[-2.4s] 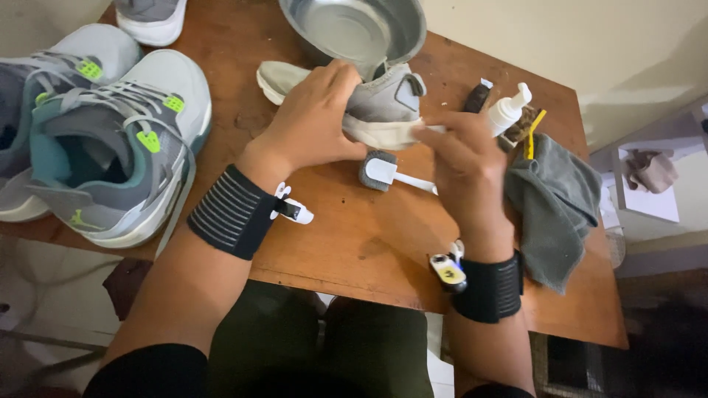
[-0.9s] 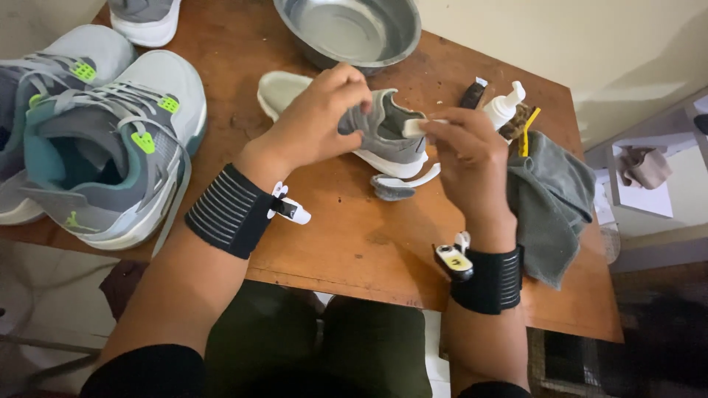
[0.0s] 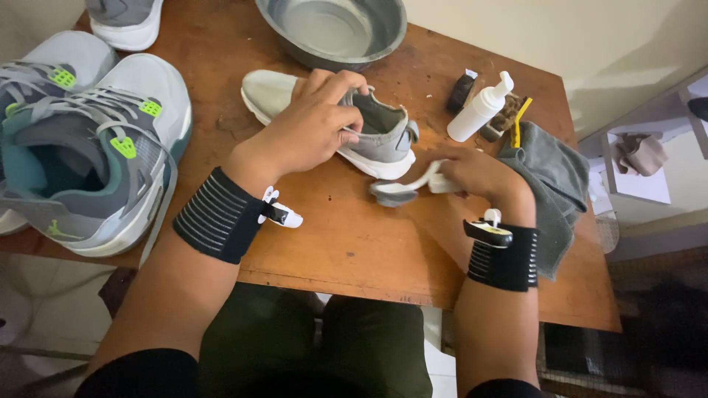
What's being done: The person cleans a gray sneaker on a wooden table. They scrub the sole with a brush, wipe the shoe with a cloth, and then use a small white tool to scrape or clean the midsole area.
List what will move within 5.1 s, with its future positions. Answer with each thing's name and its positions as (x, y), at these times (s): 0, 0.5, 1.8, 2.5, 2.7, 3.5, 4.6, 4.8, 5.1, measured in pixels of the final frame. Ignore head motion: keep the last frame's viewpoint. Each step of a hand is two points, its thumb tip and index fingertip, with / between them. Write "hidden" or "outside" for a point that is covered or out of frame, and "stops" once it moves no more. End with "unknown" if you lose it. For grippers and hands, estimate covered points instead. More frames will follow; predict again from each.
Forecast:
gray sneaker with white sole: (337, 124) (329, 121) (322, 97) (324, 99) (325, 97) (326, 98) (318, 98) stops
small white eraser block: (442, 182) (460, 180) (385, 134) (385, 135) (374, 141) (372, 142) (344, 142) (380, 136) (356, 147)
white-handled brush with gray head: (406, 189) (430, 197) (416, 199) stops
left hand: (354, 132)/(345, 140) (345, 134)/(338, 138) (348, 101)/(343, 95) (353, 103)/(345, 100) (349, 104)/(345, 90) (351, 107)/(348, 95) stops
right hand: (453, 169)/(415, 168) (471, 168)/(449, 153) (407, 131)/(389, 135) (402, 130)/(387, 136) (399, 133)/(382, 142) (393, 140)/(375, 142) (364, 146)/(352, 144) (399, 135)/(386, 139) (388, 141)/(362, 145)

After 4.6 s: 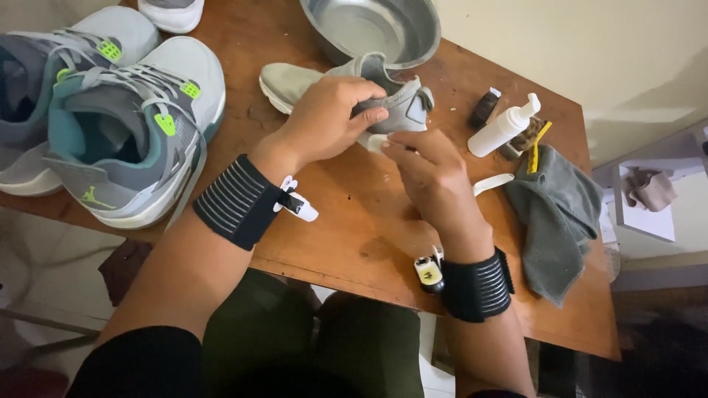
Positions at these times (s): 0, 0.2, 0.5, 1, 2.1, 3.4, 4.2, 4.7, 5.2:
small white eraser block: (378, 144) (414, 143) (389, 150) (401, 152) (443, 133) (386, 153) (416, 144) (409, 146) (409, 147)
left hand: (385, 111)/(382, 97) (386, 108)/(384, 98) (388, 111)/(386, 99) (383, 103)/(382, 91) (390, 105)/(379, 101) (391, 107)/(375, 110) stops
right hand: (397, 150)/(387, 147) (433, 143)/(420, 146) (421, 148)/(396, 149) (426, 151)/(408, 152) (464, 132)/(453, 135) (411, 152)/(392, 159) (442, 144)/(423, 146) (434, 147)/(415, 147) (435, 146)/(414, 149)

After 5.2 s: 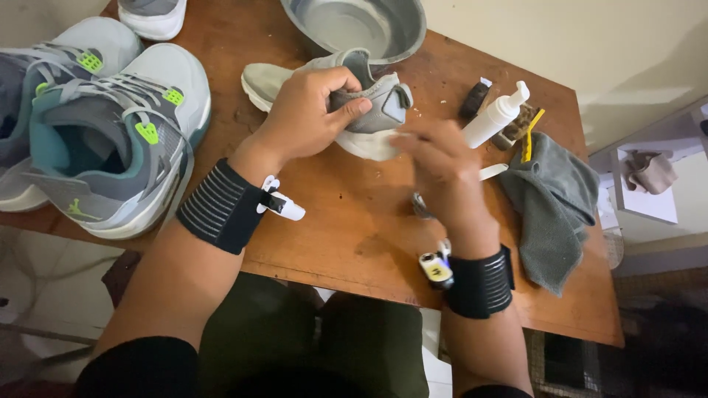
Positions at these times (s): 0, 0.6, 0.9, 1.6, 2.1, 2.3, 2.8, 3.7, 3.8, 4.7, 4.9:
small white eraser block: (386, 142) (400, 135) (396, 137) (389, 140) (383, 143) (389, 139) (384, 143) (378, 150) (396, 140) (386, 148) (408, 138)
left hand: (368, 103)/(352, 105) (368, 99)/(352, 103) (366, 99)/(351, 103) (367, 101)/(352, 105) (368, 101)/(349, 105) (365, 100)/(350, 104) (365, 99)/(351, 102) (360, 93)/(345, 98) stops
right hand: (413, 139)/(391, 143) (412, 138)/(414, 127) (415, 134)/(408, 135) (405, 142)/(394, 143) (405, 142)/(389, 145) (410, 137)/(394, 143) (416, 139)/(390, 145) (408, 144)/(391, 154) (418, 137)/(405, 143) (412, 143)/(394, 148) (428, 135)/(419, 142)

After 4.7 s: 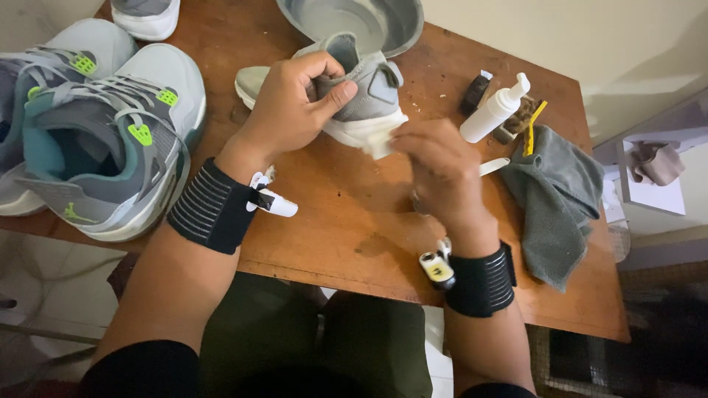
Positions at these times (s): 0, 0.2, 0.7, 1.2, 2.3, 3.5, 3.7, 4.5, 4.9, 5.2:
gray sneaker with white sole: (336, 88) (337, 87) (337, 89) (347, 93) (359, 99) (362, 113) (365, 111) (369, 105) stops
small white eraser block: (382, 145) (405, 134) (411, 125) (415, 117) (396, 144) (377, 158) (383, 159) (387, 154) (401, 146) (399, 144)
left hand: (354, 85)/(337, 93) (353, 84)/(338, 93) (351, 86)/(337, 93) (357, 90)/(332, 94) (343, 79)/(319, 93) (354, 105)/(338, 108) (357, 119)/(362, 102) (358, 108)/(353, 110) (353, 105)/(340, 109) (353, 103)/(346, 106)
right hand: (409, 139)/(390, 145) (425, 131)/(415, 137) (433, 123)/(424, 127) (442, 120)/(432, 117) (411, 143)/(406, 135) (380, 171)/(383, 152) (403, 153)/(394, 153) (400, 153)/(399, 154) (414, 147)/(411, 150) (417, 143)/(407, 142)

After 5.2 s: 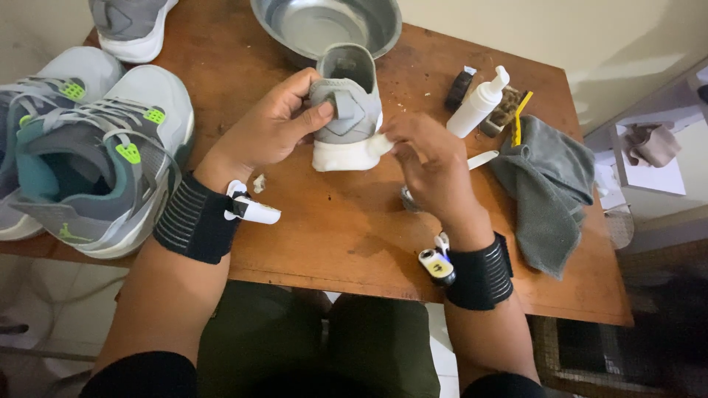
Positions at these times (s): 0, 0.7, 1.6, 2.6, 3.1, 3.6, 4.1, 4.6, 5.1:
right hand: (399, 142)/(388, 141) (400, 137)/(394, 136) (399, 142)/(395, 144) (394, 147)/(395, 141) (393, 144)/(394, 145) (395, 147)/(394, 149) (393, 146)/(392, 146) (385, 147)/(381, 145) (384, 155)/(377, 152)

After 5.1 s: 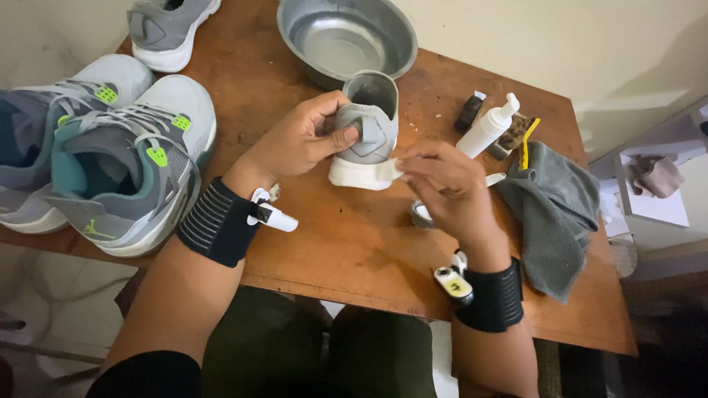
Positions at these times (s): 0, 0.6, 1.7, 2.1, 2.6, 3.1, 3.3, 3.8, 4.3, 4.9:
right hand: (400, 172)/(394, 169) (398, 173)/(396, 173) (405, 174)/(400, 174) (402, 182)/(396, 177) (402, 178)/(398, 173) (393, 185)/(391, 181) (399, 181)/(396, 175) (400, 181)/(398, 175) (402, 180)/(402, 172) (385, 185)/(387, 177)

